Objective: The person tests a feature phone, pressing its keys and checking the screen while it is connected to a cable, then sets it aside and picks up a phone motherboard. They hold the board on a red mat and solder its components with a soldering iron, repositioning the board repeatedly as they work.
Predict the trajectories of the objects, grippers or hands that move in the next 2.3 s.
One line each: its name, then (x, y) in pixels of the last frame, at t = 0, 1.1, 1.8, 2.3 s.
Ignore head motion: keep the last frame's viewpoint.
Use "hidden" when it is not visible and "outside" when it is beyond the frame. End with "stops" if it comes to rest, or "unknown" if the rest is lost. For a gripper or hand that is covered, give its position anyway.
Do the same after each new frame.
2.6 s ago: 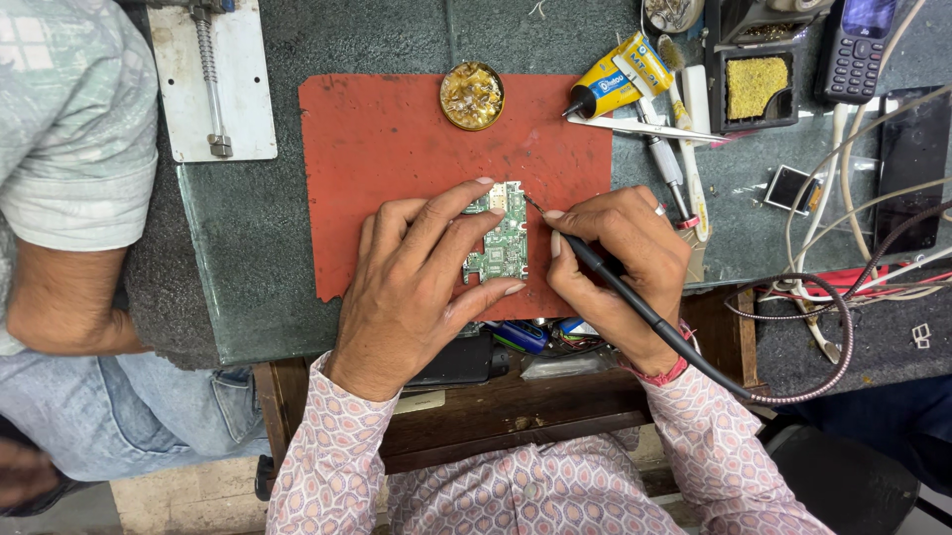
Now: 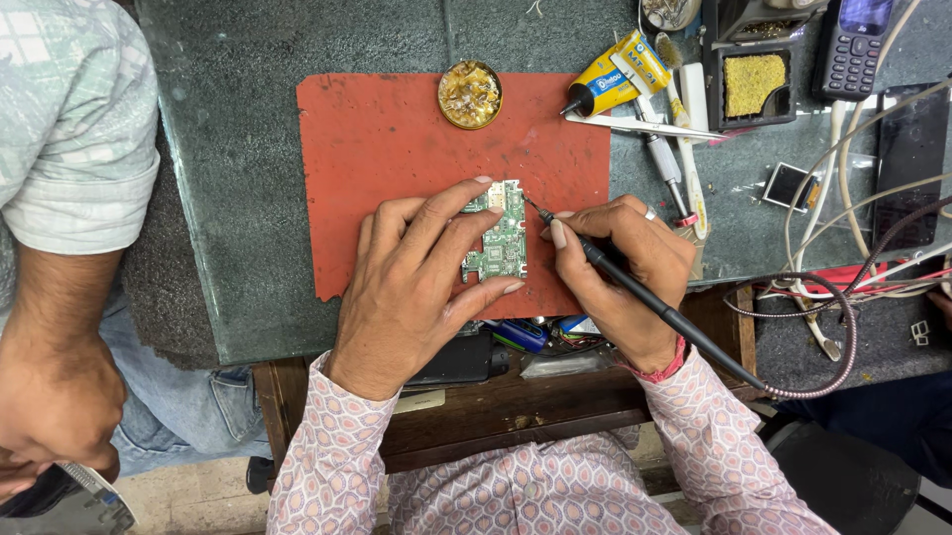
black soldering iron: (625, 281) (632, 288) (631, 288) (638, 300)

